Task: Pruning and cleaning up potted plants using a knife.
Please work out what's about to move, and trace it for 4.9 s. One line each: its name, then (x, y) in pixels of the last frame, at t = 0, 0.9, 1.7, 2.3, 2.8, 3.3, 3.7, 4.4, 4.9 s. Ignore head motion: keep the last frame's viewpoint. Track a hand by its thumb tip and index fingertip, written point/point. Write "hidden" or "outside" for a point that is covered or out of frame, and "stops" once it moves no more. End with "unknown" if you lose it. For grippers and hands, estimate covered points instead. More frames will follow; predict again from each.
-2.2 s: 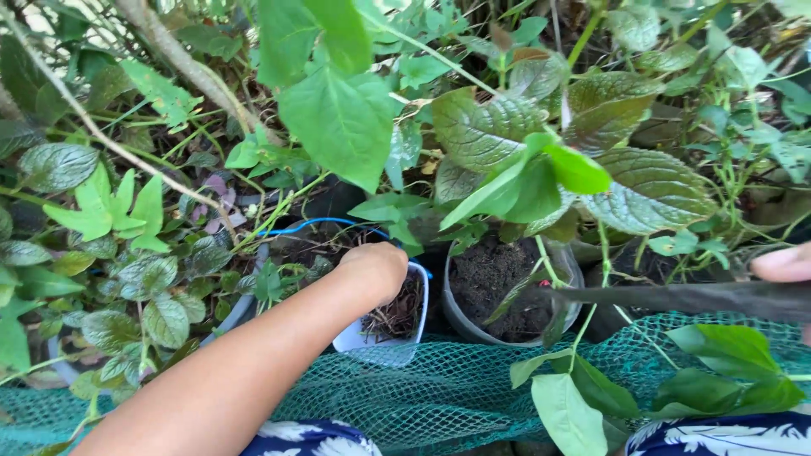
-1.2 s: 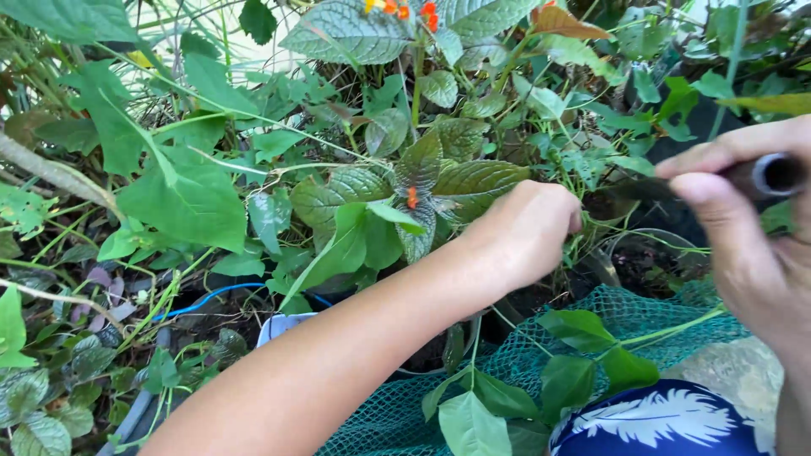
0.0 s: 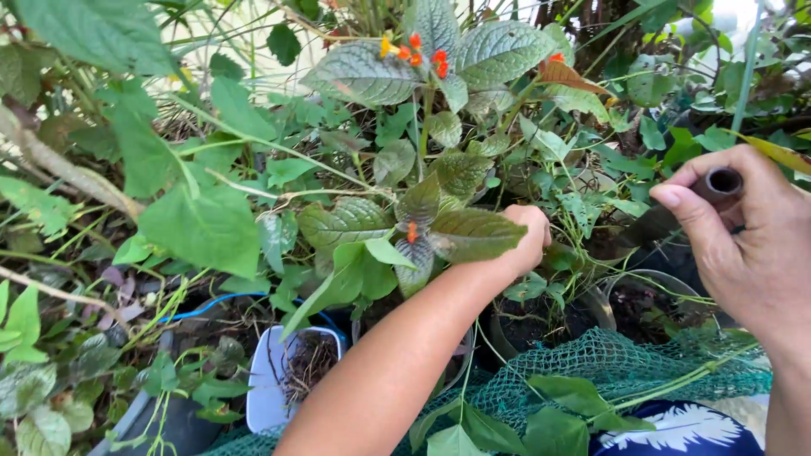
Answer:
dark metal knife: (665, 215) (654, 199) (589, 160) (594, 159) (625, 166) (652, 175) (667, 173) (680, 169) (678, 170)
left hand: (536, 244)/(545, 243) (537, 240)/(537, 246) (513, 268)/(519, 262) (512, 262)/(525, 234) (531, 230)/(511, 206) (548, 230)/(549, 207) (578, 171)/(585, 169) (559, 175)/(560, 181) (574, 197)/(569, 195)
right hand: (667, 187)/(685, 185) (680, 164)/(695, 167) (608, 144)/(615, 143) (616, 146)/(615, 149) (596, 157)/(593, 171) (621, 167)/(616, 181) (641, 159)/(634, 175) (652, 155)/(648, 169) (652, 158)/(646, 171)

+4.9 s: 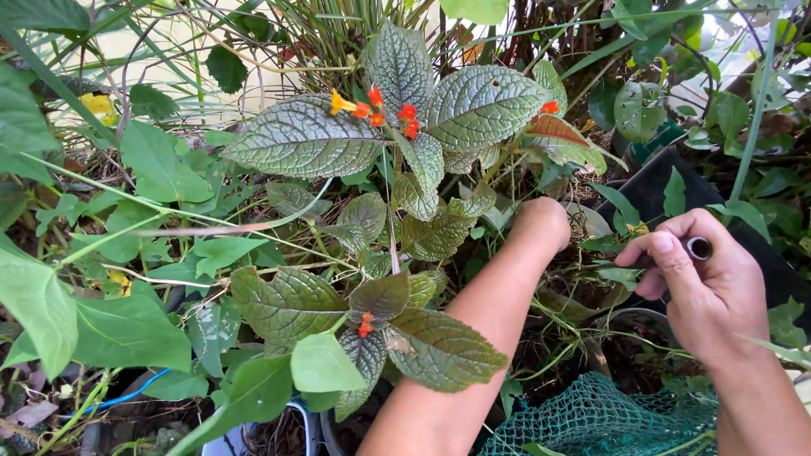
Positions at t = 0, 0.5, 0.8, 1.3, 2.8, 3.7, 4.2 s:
dark metal knife: (691, 251) (672, 248) (668, 247) (666, 246) (647, 252) (712, 228) (693, 221)
left hand: (562, 243)/(557, 239) (565, 255)/(561, 244) (561, 256)/(552, 237) (558, 246)/(558, 246) (553, 241)/(556, 237) (549, 214)/(544, 211) (546, 221)/(553, 218)
right hand: (660, 235)/(653, 247) (642, 234)/(637, 246) (636, 237)/(631, 247) (632, 237)/(630, 248) (667, 229)/(693, 227) (773, 213)/(739, 226) (765, 228)/(726, 236)

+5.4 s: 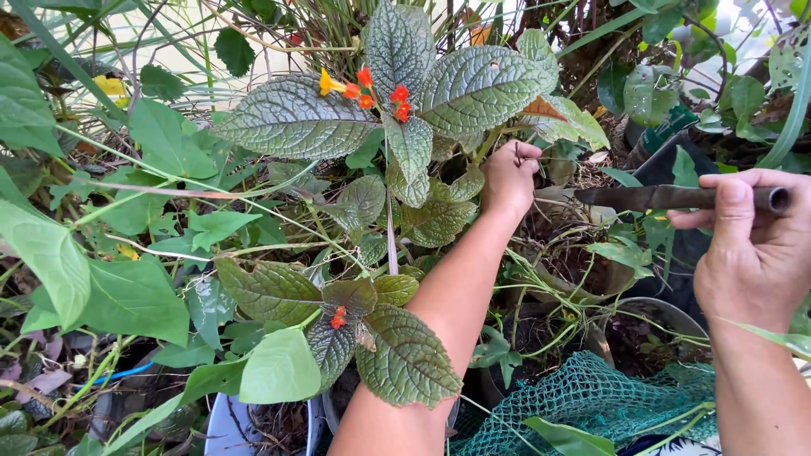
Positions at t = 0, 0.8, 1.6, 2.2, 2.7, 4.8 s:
dark metal knife: (672, 199) (649, 208) (667, 223) (671, 238) (666, 240) hidden
left hand: (534, 164)/(536, 152) (539, 226)/(536, 220) (543, 224)/(539, 223) (576, 185)/(563, 186) (553, 207)/(562, 202) (205, 422)/(209, 409)
right hand: (735, 185)/(737, 191) (686, 201)/(694, 200) (715, 204)/(721, 213) (701, 219)/(706, 226) (697, 225)/(706, 233) unknown

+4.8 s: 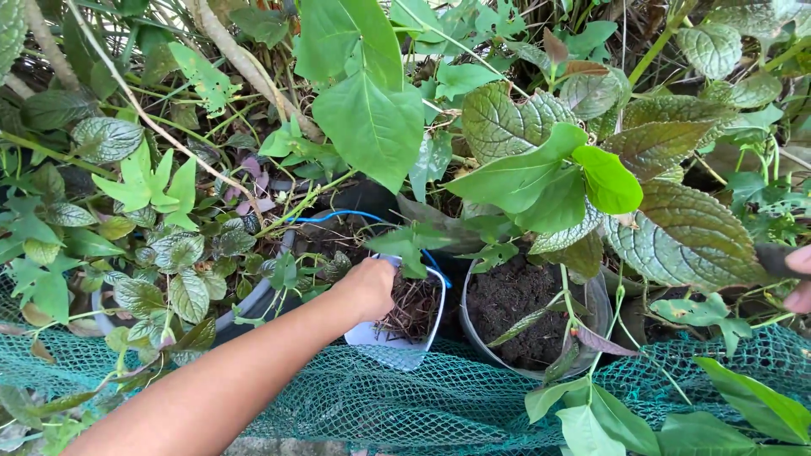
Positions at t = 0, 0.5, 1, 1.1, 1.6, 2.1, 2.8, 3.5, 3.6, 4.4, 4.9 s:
left hand: (381, 297)/(382, 289) (456, 354)/(464, 346) (748, 398)/(749, 385) outside outside outside unknown

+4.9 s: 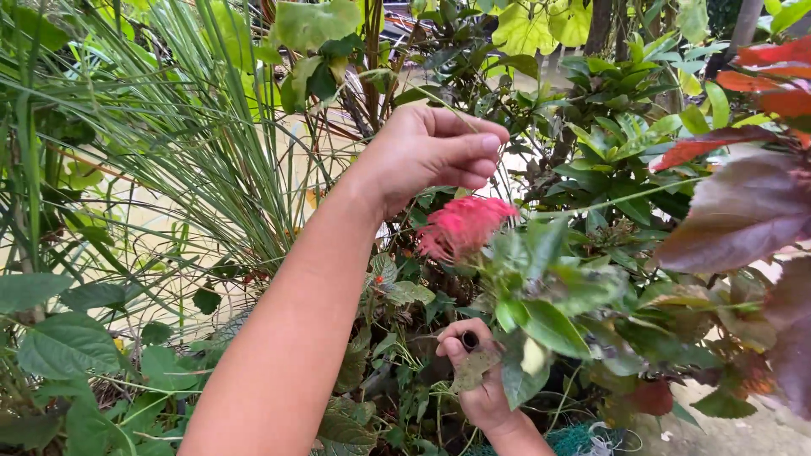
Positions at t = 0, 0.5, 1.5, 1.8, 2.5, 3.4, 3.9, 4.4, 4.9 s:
dark metal knife: (466, 339) (456, 342) hidden hidden (454, 323) (464, 325) (438, 342) (480, 342) (481, 347)
thin green vine stem: (444, 104) (437, 161) hidden hidden (566, 199) hidden hidden hidden hidden
left hand: (493, 139)/(500, 136) (486, 187)/(490, 182) (588, 230)/(584, 234) (586, 236)/(579, 241) (452, 226)/(480, 208) (438, 345)/(441, 320) (406, 325)/(407, 320) (426, 312)/(431, 304) (444, 359)/(452, 353)
right hand: (449, 341)/(445, 338) (436, 341)/(437, 342) (783, 138)/(773, 105) (646, 223)/(643, 192) (436, 322)/(433, 318) (499, 294)/(501, 290) (445, 352)/(446, 329) (496, 364)/(490, 336) (502, 366)/(492, 341)

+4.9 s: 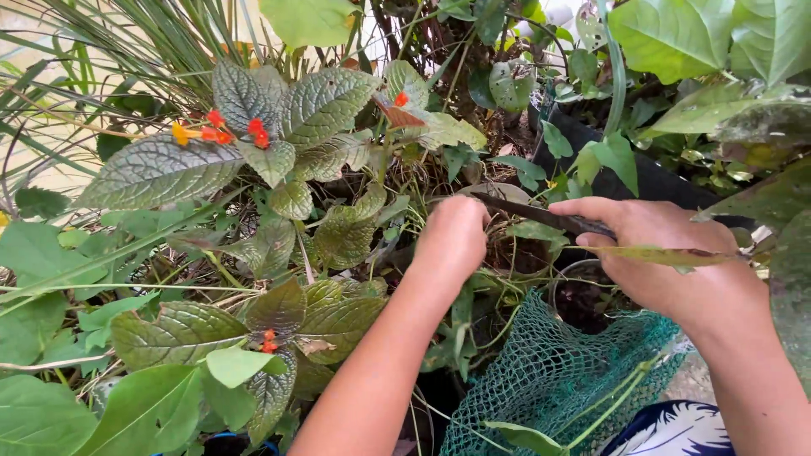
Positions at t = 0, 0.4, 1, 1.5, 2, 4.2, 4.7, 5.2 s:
dark metal knife: (545, 217) (539, 222) (551, 214) (537, 206) (544, 206) hidden hidden (440, 182)
left hand: (473, 235)/(484, 228) (489, 289)/(471, 260) (468, 214)/(470, 213) (465, 204)/(468, 204) (464, 206)/(468, 209) outside outside outside
right hand: (582, 243)/(563, 208) (591, 248)/(548, 224) (587, 243)/(558, 209) (578, 238)/(555, 204) (579, 234)/(559, 202) unknown

